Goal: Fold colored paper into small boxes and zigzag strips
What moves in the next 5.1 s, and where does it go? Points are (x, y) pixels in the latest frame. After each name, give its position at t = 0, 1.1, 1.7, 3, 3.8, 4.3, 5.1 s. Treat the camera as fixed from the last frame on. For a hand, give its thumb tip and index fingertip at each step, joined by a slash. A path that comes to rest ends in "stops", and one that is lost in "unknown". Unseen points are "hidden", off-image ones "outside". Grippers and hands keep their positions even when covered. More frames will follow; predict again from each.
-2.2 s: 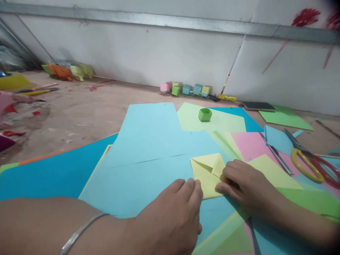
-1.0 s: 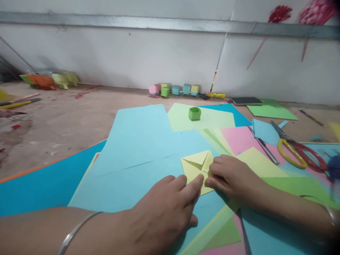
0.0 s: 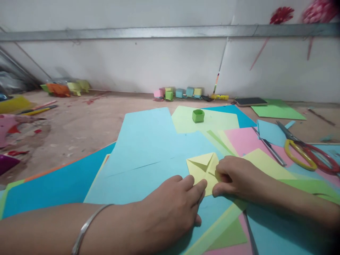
folded yellow paper: (204, 172) (206, 171) (202, 171) (204, 169) (205, 166) (206, 163) (208, 163)
left hand: (202, 223)/(199, 200) (206, 202)/(200, 201) (197, 194)/(200, 196) (195, 168)/(194, 170) (195, 167)/(197, 160) (208, 164)/(202, 159) (197, 163)/(202, 161)
right hand: (212, 191)/(231, 183) (239, 184)/(233, 184) unknown

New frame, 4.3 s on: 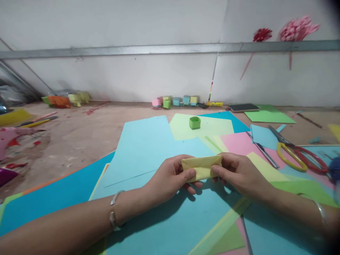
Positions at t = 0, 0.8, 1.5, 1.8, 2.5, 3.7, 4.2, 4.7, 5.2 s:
folded yellow paper: (202, 168) (205, 168) (198, 161) (203, 172) (210, 174) (219, 178) (218, 175) (214, 187) (219, 186)
left hand: (203, 169)/(199, 165) (193, 169)/(199, 166) (190, 167)/(194, 163) (204, 180)/(207, 170) (206, 174)/(218, 161) (209, 190)/(221, 190) (211, 185)/(225, 187) (223, 192)/(217, 190) (225, 197)/(212, 193)
right hand: (210, 167)/(211, 171) (216, 165)/(208, 165) (217, 171)/(207, 168) (211, 172)/(208, 178) (226, 174)/(216, 177) (228, 176)/(224, 182) (228, 180)/(227, 177) (228, 189)/(224, 195) (227, 186)/(221, 189)

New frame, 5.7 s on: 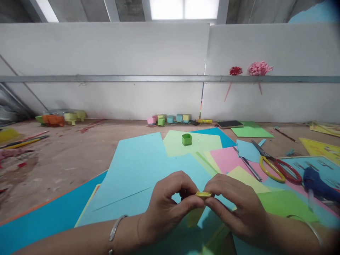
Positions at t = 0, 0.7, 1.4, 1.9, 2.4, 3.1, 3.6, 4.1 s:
folded yellow paper: (200, 204) (199, 214) (209, 161) (190, 171) (199, 185) (203, 187) (198, 185) (198, 184)
left hand: (207, 202)/(195, 202) (203, 197)/(194, 206) (213, 215)/(199, 199) (192, 177)/(195, 182) (196, 196)/(199, 198) (192, 197)/(196, 204) (195, 199)/(200, 200) (196, 192)/(200, 198)
right hand: (210, 199)/(204, 201) (210, 199)/(213, 209) (208, 170)/(213, 172) (208, 185)/(204, 178) (216, 179)/(209, 177) (213, 179)/(211, 190) (209, 180)/(209, 180) (206, 186)/(205, 187)

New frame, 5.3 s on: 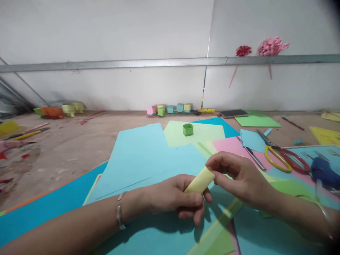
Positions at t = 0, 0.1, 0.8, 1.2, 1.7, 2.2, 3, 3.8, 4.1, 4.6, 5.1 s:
folded yellow paper: (200, 182) (200, 180) (198, 180) (203, 187) (202, 183) (202, 166) (201, 159) (191, 154) (200, 165) (206, 177) (204, 172)
left hand: (207, 196)/(210, 204) (206, 186)/(210, 203) (199, 188)/(203, 194) (195, 195)/(204, 206) (215, 197)/(210, 207) (206, 181)/(206, 191) (194, 163)/(194, 170) (183, 159)/(185, 168) (188, 164)/(190, 173) (200, 180)/(199, 186) (197, 171)/(200, 181)
right hand: (211, 172)/(209, 172) (212, 171)/(210, 170) (213, 173)/(212, 177) (207, 184)/(212, 192) (212, 178)/(223, 192) (204, 176)/(203, 176) (211, 157)/(214, 159) (222, 145)/(226, 153) (212, 159)/(206, 155) (210, 172)/(211, 178) (208, 166)/(215, 180)

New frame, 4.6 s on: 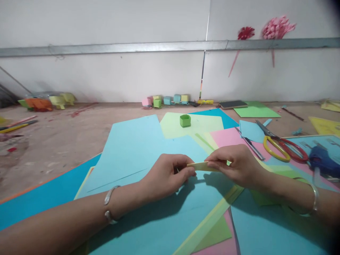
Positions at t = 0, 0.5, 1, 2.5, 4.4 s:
folded yellow paper: (203, 166) (201, 161) (198, 158) (194, 157) (193, 162)
left hand: (197, 170)/(196, 175) (193, 160)/(196, 171) (193, 160)/(193, 158) (180, 160)/(189, 153) unknown
right hand: (207, 162)/(208, 168) (206, 156)/(212, 170) (203, 157)/(219, 169) (216, 155)/(207, 163) (208, 164)/(197, 164)

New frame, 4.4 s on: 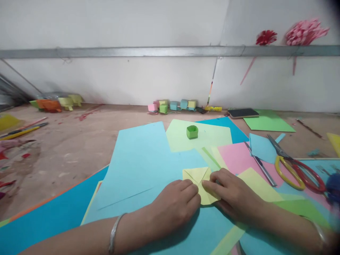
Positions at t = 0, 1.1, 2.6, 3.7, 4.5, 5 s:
folded yellow paper: (201, 184) (199, 188) (199, 195) (206, 173) (176, 165) (182, 171)
right hand: (216, 189)/(205, 187) (210, 188)/(209, 191) (209, 186)/(209, 192) (225, 183)/(219, 177) (195, 170)/(194, 180) (180, 188)/(186, 202)

